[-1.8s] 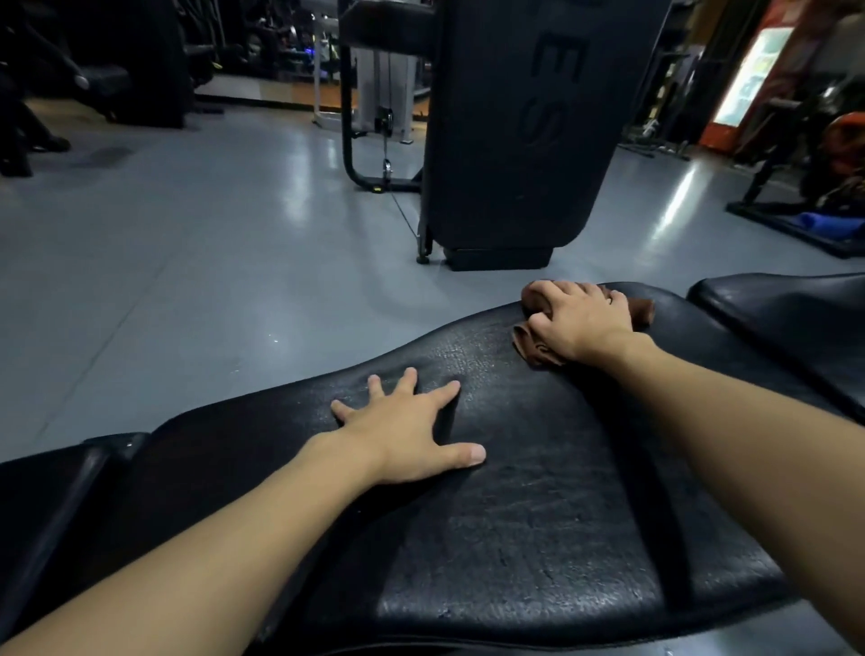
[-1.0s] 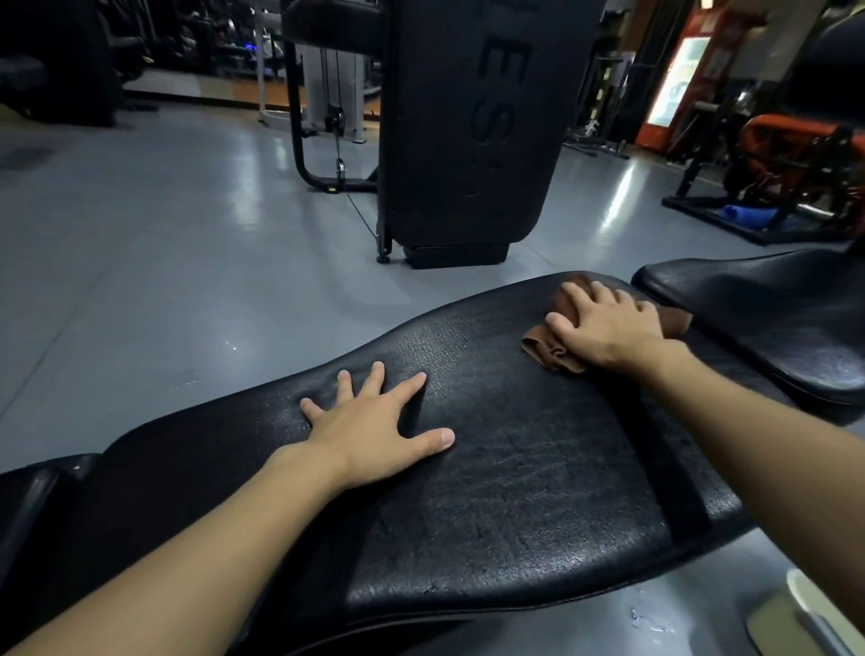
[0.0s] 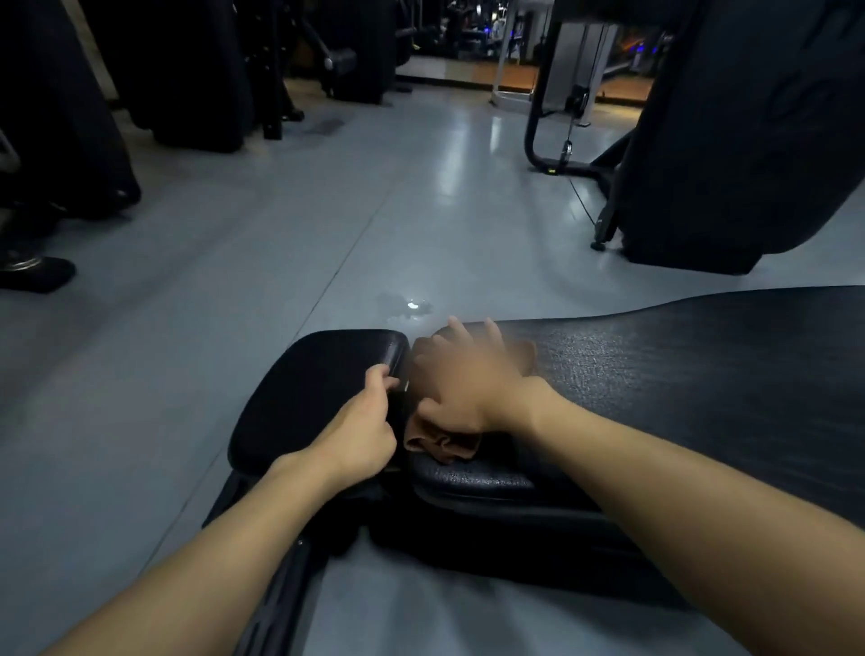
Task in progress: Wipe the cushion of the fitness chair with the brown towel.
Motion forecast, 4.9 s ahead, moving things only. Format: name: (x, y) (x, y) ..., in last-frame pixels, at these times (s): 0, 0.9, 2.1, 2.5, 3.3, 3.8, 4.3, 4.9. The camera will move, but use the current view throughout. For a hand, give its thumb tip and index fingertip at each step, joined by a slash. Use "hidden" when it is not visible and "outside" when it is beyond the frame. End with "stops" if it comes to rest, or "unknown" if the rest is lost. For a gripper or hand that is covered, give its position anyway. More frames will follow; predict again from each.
brown towel: (462, 396) (764, 393) (861, 466) (548, 441) (804, 514) outside outside outside
left hand: (373, 425)/(389, 364) (648, 431)/(625, 378) (581, 393)/(617, 392) (417, 393)/(456, 375) (630, 410)/(653, 412) outside (854, 485)/outside outside
right hand: (415, 394)/(414, 352) (719, 387)/(698, 343) (772, 432)/(786, 381) (483, 436)/(489, 382) (764, 538)/(746, 476) outside outside outside

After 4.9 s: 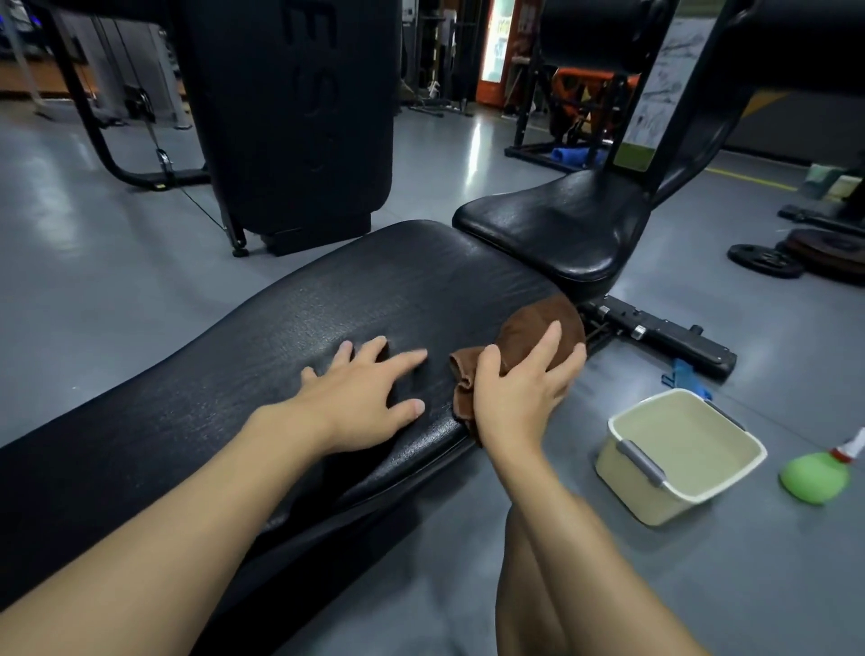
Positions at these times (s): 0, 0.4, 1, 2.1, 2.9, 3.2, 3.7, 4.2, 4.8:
brown towel: (520, 358) (545, 341) (540, 332) (534, 299) (525, 273) (484, 260) (457, 254) (429, 245) (388, 258)
left hand: (425, 402)/(425, 347) (426, 400)/(428, 346) (429, 323)/(411, 258) (416, 300)/(403, 240) (418, 291)/(401, 239) (418, 296)/(400, 239) (425, 288)/(399, 238) (358, 289)/(307, 254) (334, 301)/(283, 263)
right hand: (491, 350)/(552, 325) (532, 317)/(581, 297) (511, 283)/(529, 271) (485, 275)/(509, 261) (488, 256)/(505, 250) (439, 231)/(449, 227) (417, 226)/(422, 219) (368, 228)/(381, 234) (323, 241)/(341, 254)

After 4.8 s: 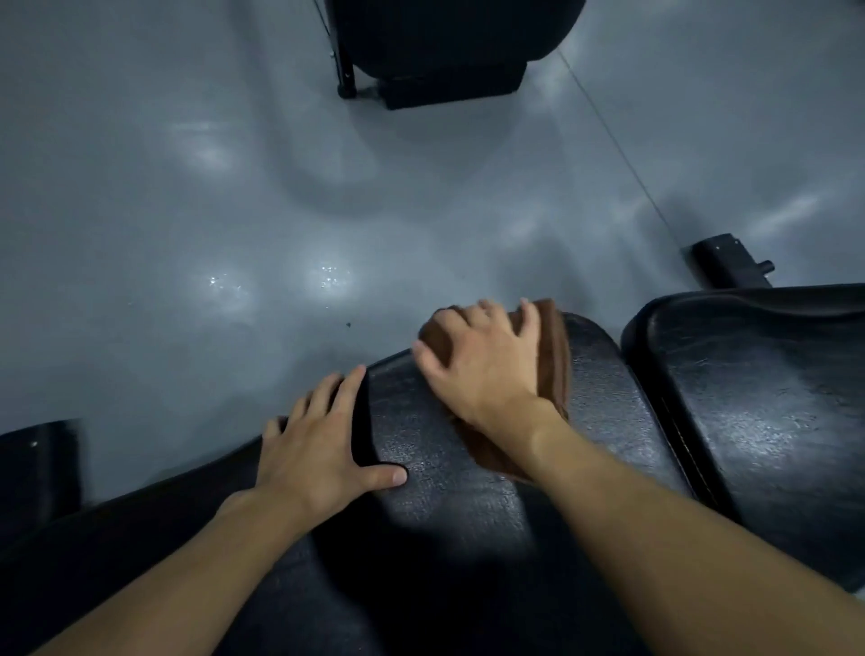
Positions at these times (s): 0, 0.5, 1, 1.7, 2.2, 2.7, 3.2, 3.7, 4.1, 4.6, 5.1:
brown towel: (503, 383) (475, 386) (394, 401) (308, 477) (226, 528) (115, 561) (66, 579) (14, 633) outside outside outside
left hand: (409, 468)/(360, 354) (315, 523)/(265, 408) (291, 540)/(244, 425) (158, 605)/(108, 487) (78, 652)/(26, 542) outside outside outside outside outside outside
right hand: (421, 338)/(443, 326) (390, 328)/(420, 328) (304, 373)/(338, 366) (220, 440)/(270, 423) (146, 475)/(207, 453) (51, 533)/(112, 493) outside/(7, 548) outside outside outside outside

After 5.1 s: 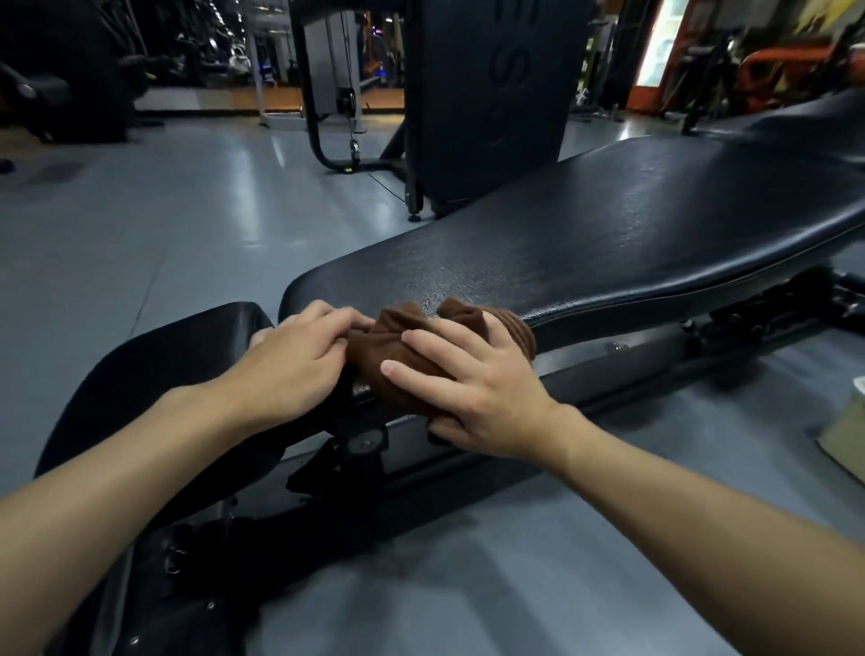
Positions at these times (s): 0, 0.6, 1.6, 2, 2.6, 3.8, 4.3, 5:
brown towel: (435, 352) (539, 321) (353, 318) (155, 338) (158, 326) (191, 379) (222, 324) (157, 397)
left hand: (344, 335)/(380, 319) (405, 392)/(389, 316) (199, 361)/(205, 320) (87, 261)/(117, 277) (68, 267)/(52, 176) (91, 397)/(125, 348) (117, 534)/(128, 379) (84, 532)/(88, 392)
right hand: (430, 403)/(395, 351) (499, 356)/(489, 297) (333, 254)/(315, 230) (150, 276)/(102, 250) (185, 249)/(161, 235) (134, 404)/(187, 350) (197, 316)/(198, 303) (132, 412)/(147, 388)

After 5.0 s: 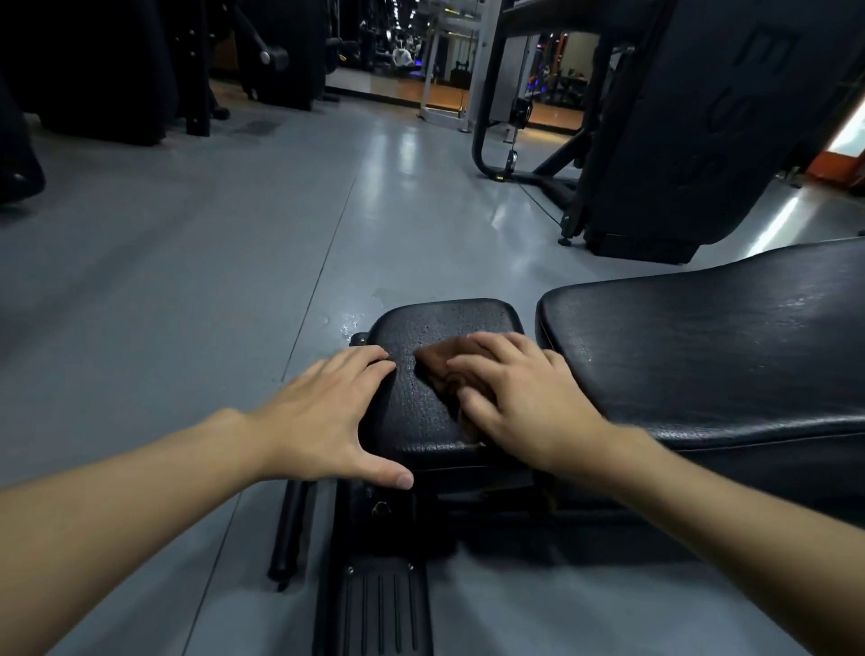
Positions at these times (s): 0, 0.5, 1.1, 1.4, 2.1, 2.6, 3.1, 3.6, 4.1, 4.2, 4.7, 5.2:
brown towel: (466, 379) (462, 343) (448, 350) (440, 346) (471, 329) (446, 369) (447, 394) (481, 409) (498, 369) (495, 339) (489, 350) (506, 347)
left hand: (415, 481)/(397, 353) (414, 482)/(392, 350) (412, 480)/(372, 339) (413, 480)/(356, 335) (412, 481)/(371, 350) (413, 481)/(357, 349) (407, 486)/(363, 354) (412, 484)/(375, 340) (442, 489)/(434, 367) (443, 488)/(435, 367) (451, 344)/(452, 323) (531, 319)/(530, 300)
right hand: (458, 388)/(447, 365) (431, 344)/(427, 326) (408, 342)/(403, 321) (391, 346)/(381, 327) (428, 319)/(430, 300) (394, 373)/(382, 345) (389, 425)/(378, 400) (450, 438)/(442, 399) (488, 354)/(501, 337) (478, 335)/(496, 322) (473, 343)/(482, 321) (555, 320)/(548, 298)

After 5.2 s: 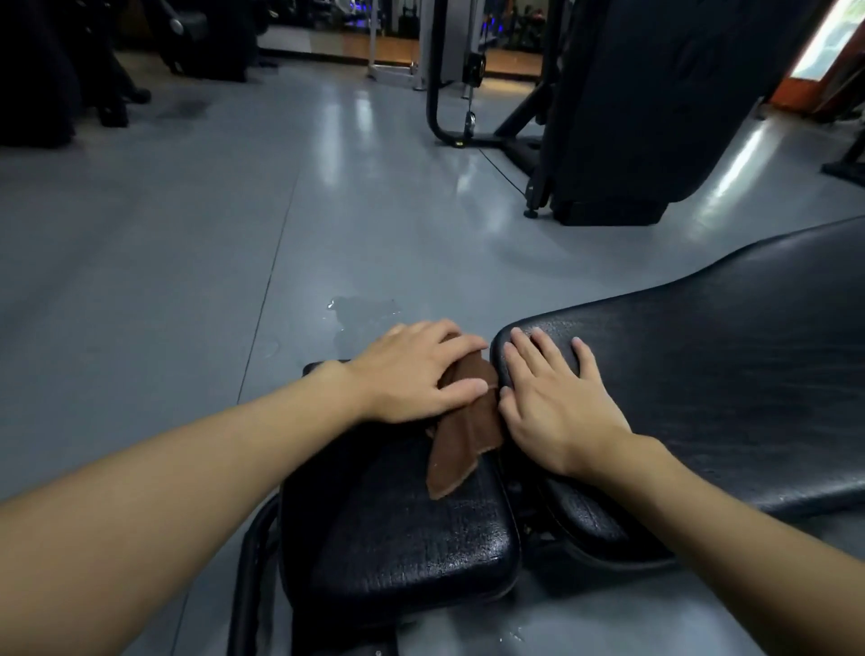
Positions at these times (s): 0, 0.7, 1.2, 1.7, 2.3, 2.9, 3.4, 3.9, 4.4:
brown towel: (459, 413) (421, 377) (409, 369) (344, 438) (377, 572) (431, 580) (501, 579) (535, 461) (556, 409)
left hand: (483, 383)/(484, 346) (418, 360)/(409, 344) (413, 347)/(394, 344) (335, 433)/(314, 429) (387, 605)/(350, 517) (411, 623)/(418, 531) (498, 610)/(503, 521) (551, 457)/(527, 403) (443, 447)/(447, 397)
right hand: (509, 387)/(505, 340) (499, 387)/(494, 340) (452, 411)/(463, 346) (439, 424)/(449, 373) (471, 443)/(476, 459) (575, 444)/(552, 433) (581, 434)/(539, 403) (588, 402)/(552, 373) (497, 438)/(492, 381)

